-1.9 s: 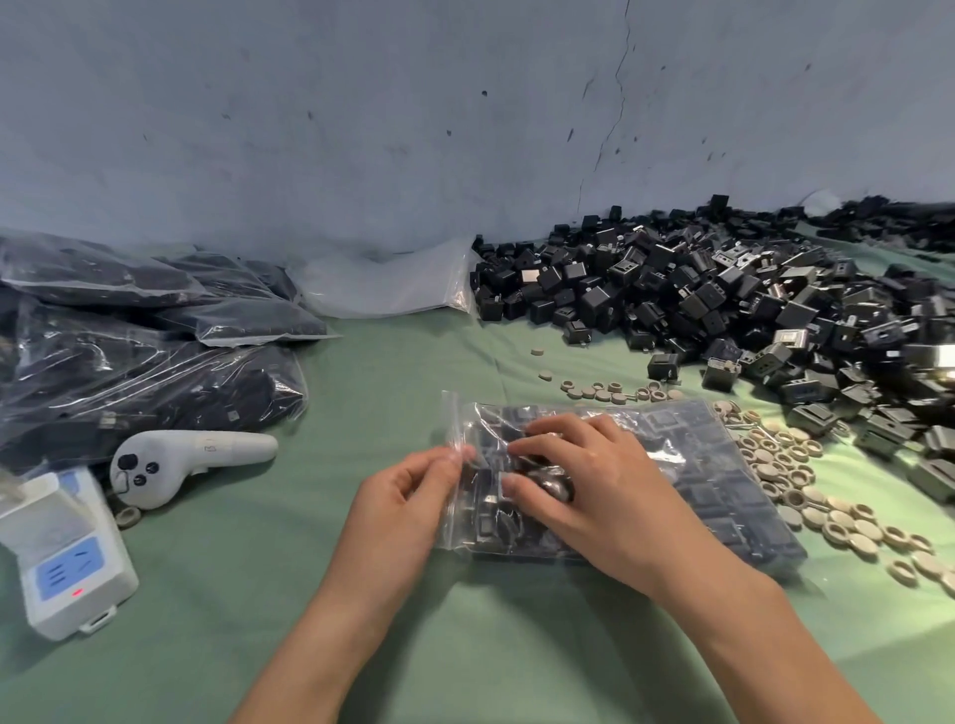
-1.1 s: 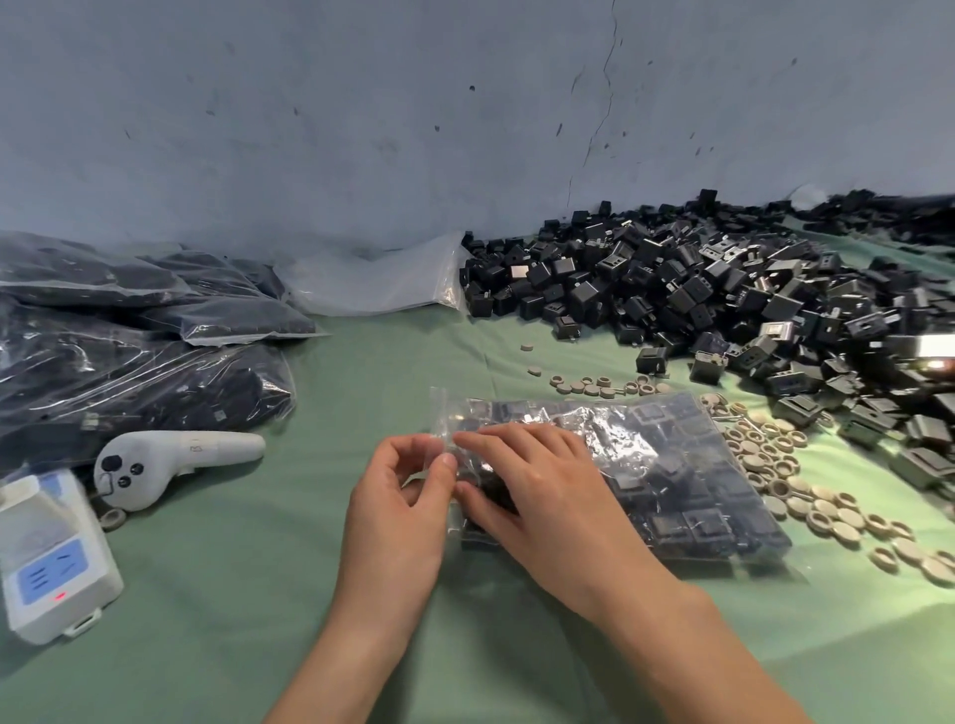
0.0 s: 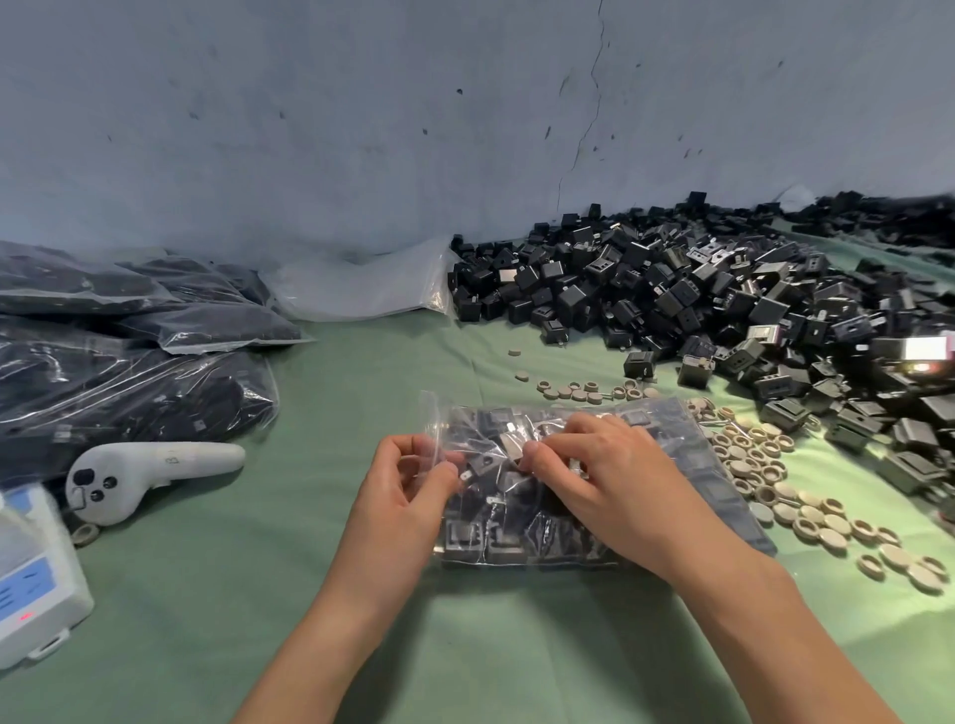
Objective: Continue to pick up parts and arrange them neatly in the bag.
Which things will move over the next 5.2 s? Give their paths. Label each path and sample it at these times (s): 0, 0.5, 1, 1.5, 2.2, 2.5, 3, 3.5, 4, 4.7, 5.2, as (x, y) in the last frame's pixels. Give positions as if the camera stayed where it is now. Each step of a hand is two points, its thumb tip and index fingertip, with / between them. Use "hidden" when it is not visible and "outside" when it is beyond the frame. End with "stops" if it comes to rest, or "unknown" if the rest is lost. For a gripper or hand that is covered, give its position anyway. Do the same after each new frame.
clear zip bag of black parts: (594, 485) (597, 484) (597, 481) (598, 481) (596, 479) (593, 477) (587, 476) (584, 477) (567, 488) (598, 487) (598, 487)
left hand: (451, 461)/(444, 452) (457, 463)/(455, 457) (455, 459)/(452, 454) (457, 462)/(458, 449) (488, 476)/(475, 420) (477, 462)/(476, 435) (452, 437)/(473, 430) (476, 457)/(474, 428) (395, 405)/(394, 388) (604, 312)/(551, 283) (625, 343)/(596, 308)
right hand: (530, 441)/(531, 478) (494, 432)/(524, 425) (494, 411)/(491, 395) (499, 430)/(471, 387) (509, 426)/(457, 386) (504, 400)/(466, 377) (599, 421)/(601, 456) (584, 438)/(592, 463) (621, 377)/(607, 409) (658, 343)/(641, 338) (694, 341)/(672, 334)

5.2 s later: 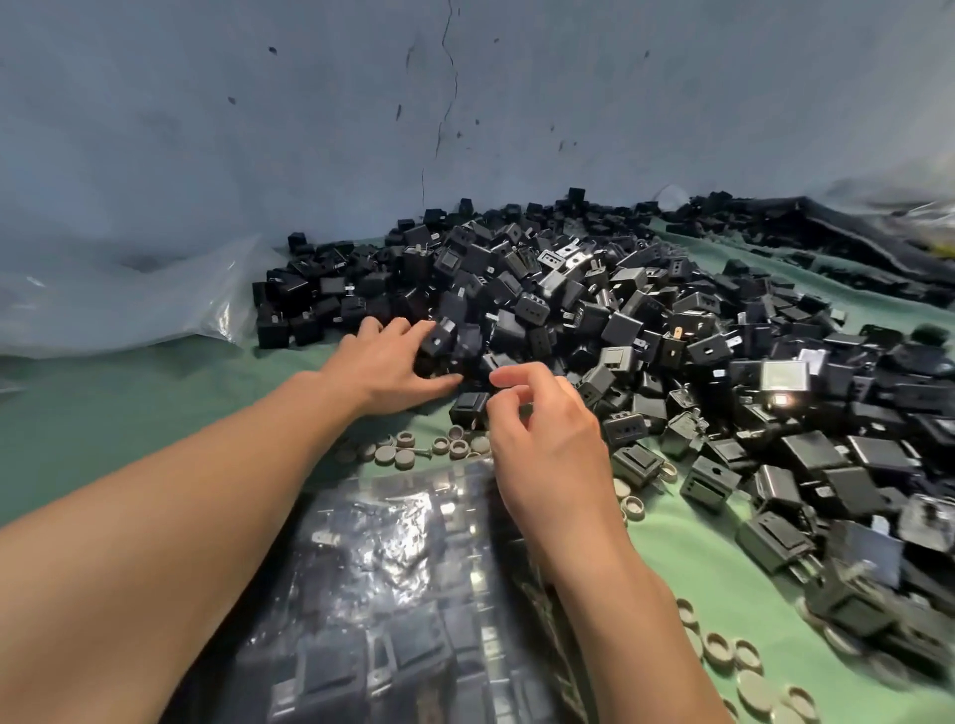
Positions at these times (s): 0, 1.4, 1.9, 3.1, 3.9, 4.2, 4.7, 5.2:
clear zip bag of black parts: (395, 612) (395, 612) (395, 612) (294, 645) outside stops
black plastic relay part: hidden hidden hidden (407, 483) (55, 663) outside outside outside
black plastic relay part: hidden hidden hidden (443, 459) (222, 522) (161, 600) (184, 526) (245, 521)
black plastic relay part: hidden hidden hidden (462, 526) (252, 586) (174, 669) (195, 603) (238, 605)
left hand: (461, 374)/(434, 327) (280, 427)/(343, 478) outside/(121, 407) (8, 606)/(51, 622) outside outside outside outside
right hand: (509, 384)/(490, 371) (380, 431)/(338, 421) (328, 542)/(291, 547) (470, 431)/(454, 402) (233, 471)/(233, 439) (161, 541)/(184, 509) (156, 468)/(170, 453) (189, 505)/(158, 496)

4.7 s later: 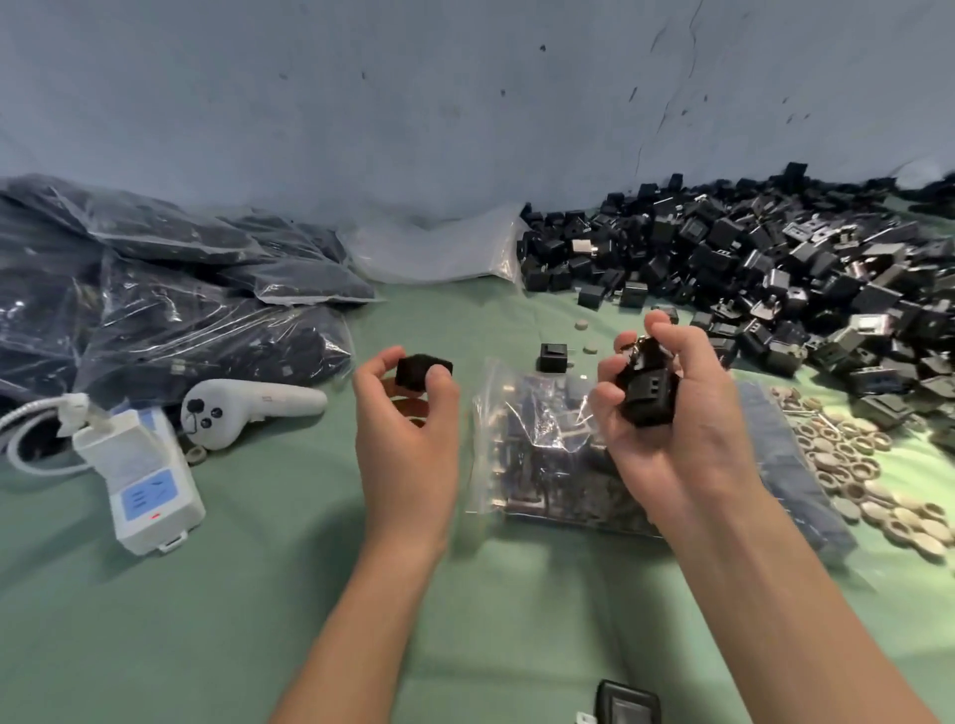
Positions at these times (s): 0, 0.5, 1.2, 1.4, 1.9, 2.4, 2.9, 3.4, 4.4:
clear zip bag of black parts: (642, 460) (642, 460) (656, 468) (658, 467) (655, 461) (678, 468) (649, 460) (652, 457) (660, 467)
black plastic relay part: (422, 372) (461, 445) hidden hidden hidden hidden hidden hidden hidden
black plastic relay part: (627, 706) (627, 706) (627, 706) (627, 706) (627, 706) (627, 706) (627, 706) (627, 706) (462, 409)
black plastic relay part: (646, 357) (668, 363) (670, 387) (667, 385) (664, 379) (580, 360) (480, 410) hidden hidden
black plastic relay part: (649, 397) (660, 407) (673, 421) (668, 417) (669, 414) (688, 405) (707, 395) (718, 394) (743, 427)
left hand: (438, 365)/(410, 351) (476, 411)/(486, 421) (504, 423)/(494, 377) (490, 368)/(492, 366) (523, 392)/(513, 355) (567, 366)/(568, 348) (489, 398)/(490, 407) (516, 391)/(513, 399) (489, 422)/(481, 388)
right hand: (639, 324)/(640, 319) (630, 352)/(621, 343) (671, 359)/(656, 340) (668, 355)/(652, 338) (667, 355)/(652, 331) (555, 374)/(578, 332) (740, 316)/(689, 315) (741, 330)/(702, 325) (752, 369)/(725, 358)

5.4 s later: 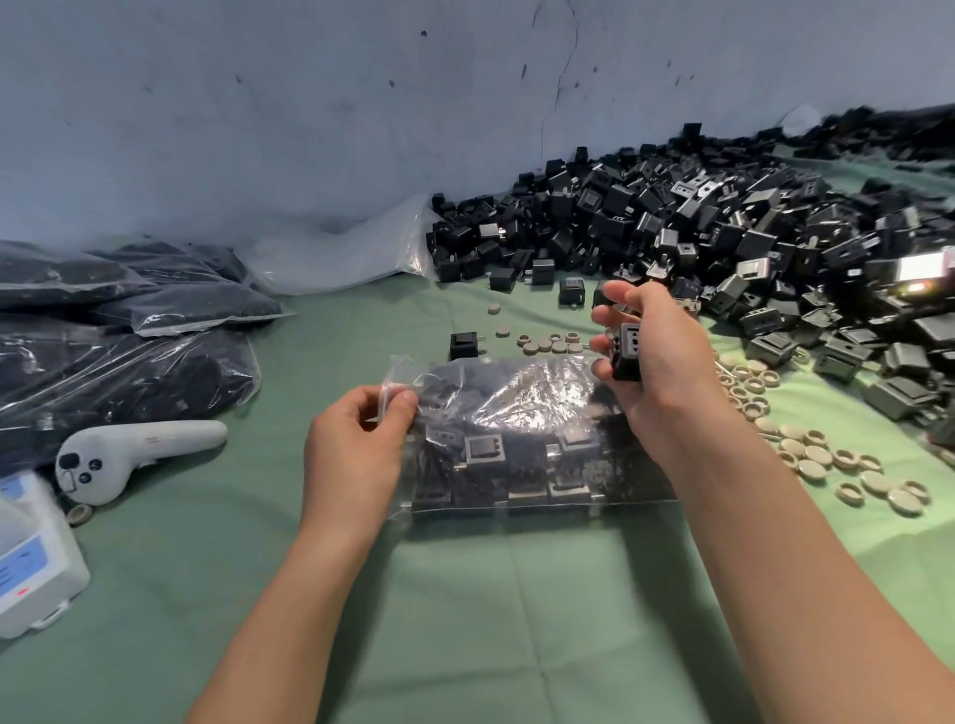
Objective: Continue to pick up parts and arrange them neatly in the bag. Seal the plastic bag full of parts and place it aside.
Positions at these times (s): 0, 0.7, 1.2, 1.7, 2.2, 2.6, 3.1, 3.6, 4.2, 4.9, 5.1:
clear zip bag of black parts: (560, 436) (554, 433) (548, 430) (548, 430) (546, 427) (547, 425) (541, 431) (562, 427) (529, 460) (221, 60) (394, 387)
black plastic relay part: (627, 351) (566, 343) (515, 337) (327, 403) hidden hidden hidden hidden hidden hidden hidden
left hand: (408, 391)/(413, 398) (392, 385)/(404, 399) (384, 328)/(391, 328) (331, 401)/(334, 387) (404, 405)/(415, 409) (404, 382)/(418, 404) (394, 379)/(405, 408) (414, 358)/(399, 390) (318, 313)/(311, 321) (46, 59)/(80, 74) (322, 465)/(346, 479)
right hand: (626, 299)/(598, 291) (532, 356)/(523, 359) (528, 238)/(479, 253) (507, 288)/(489, 269) (525, 306)/(505, 301) (520, 306)/(499, 303) (573, 308)/(561, 305) (447, 389)/(442, 382) (418, 470)/(409, 388) (454, 30)/(441, 56) (516, 424)/(526, 424)

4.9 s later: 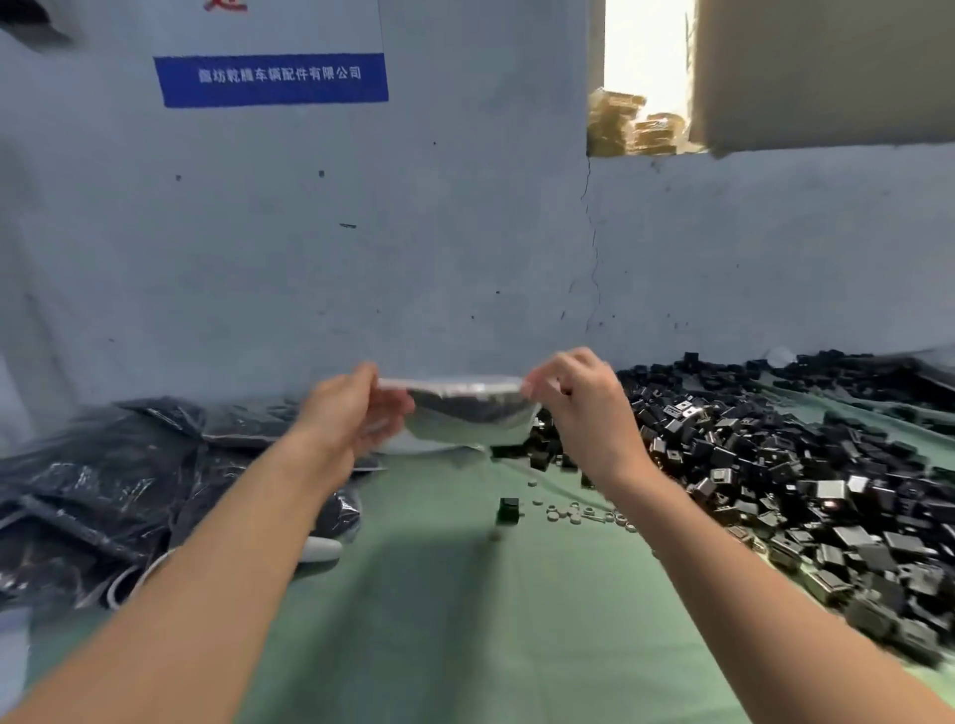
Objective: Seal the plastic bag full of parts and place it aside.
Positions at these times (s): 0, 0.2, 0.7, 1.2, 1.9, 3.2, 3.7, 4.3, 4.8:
clear zip bag of black parts: (466, 413) (477, 525) (478, 551) (469, 551) stops
left hand: (377, 377)/(393, 387) (422, 573)/(436, 585) (424, 616)/(441, 639) (422, 615)/(440, 644) (422, 614)/(432, 641) (430, 615)/(446, 638) (431, 622)/(445, 649) (426, 610)/(438, 637) (428, 621)/(439, 640)
right hand: (527, 382)/(522, 395) (543, 562)/(550, 564) (496, 634)/(490, 649) (436, 618)/(428, 643) (429, 611)/(419, 640) (439, 611)/(426, 633) (434, 620)/(427, 644) (446, 616)/(439, 634) (445, 615)/(435, 632)

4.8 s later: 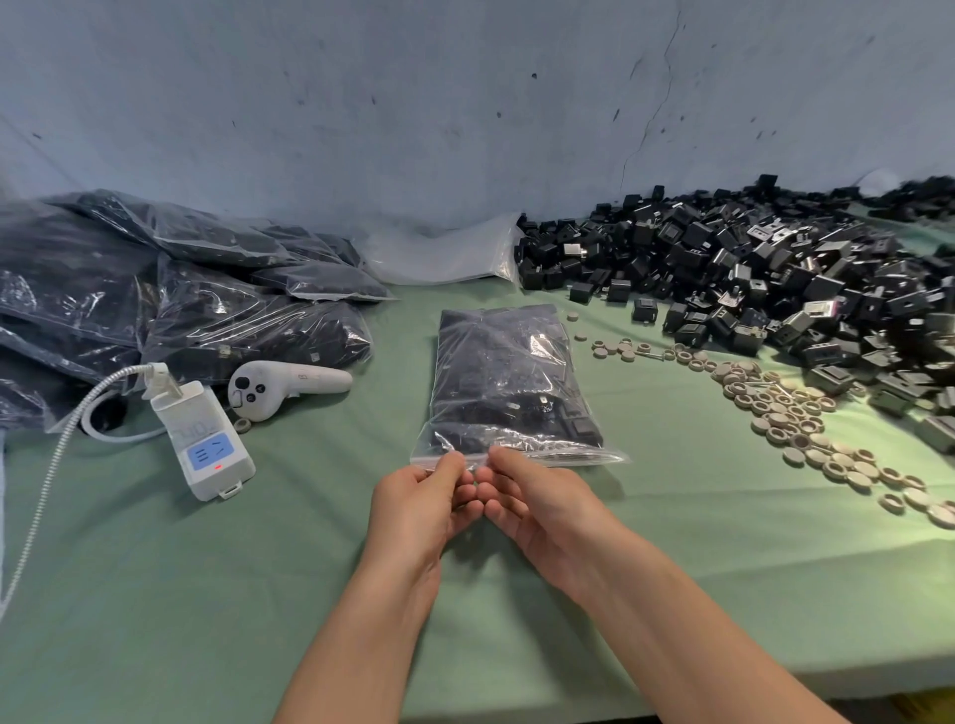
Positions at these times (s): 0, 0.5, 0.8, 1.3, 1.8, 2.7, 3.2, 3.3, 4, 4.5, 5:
clear zip bag of black parts: (509, 382) (507, 383) (507, 384) (507, 384) (503, 384) (492, 387) (491, 387) (491, 387) (490, 393) stops
left hand: (462, 458)/(477, 479) (475, 447)/(493, 476) (474, 446)/(493, 473) (475, 450)/(493, 478) (473, 453)/(488, 479) (476, 460)/(499, 478) (482, 448)/(485, 478) (479, 451)/(482, 480) (511, 462)/(520, 498) (514, 460)/(523, 493) (511, 460)/(526, 488)
right hand: (483, 453)/(473, 471) (478, 453)/(474, 474) (481, 443)/(466, 472) (482, 446)/(471, 476) (480, 454)/(472, 472) (488, 459)/(476, 478) (519, 450)/(509, 469) (527, 457)/(517, 479) (522, 470)/(514, 499) (550, 475)/(539, 494) (549, 478)/(536, 486)

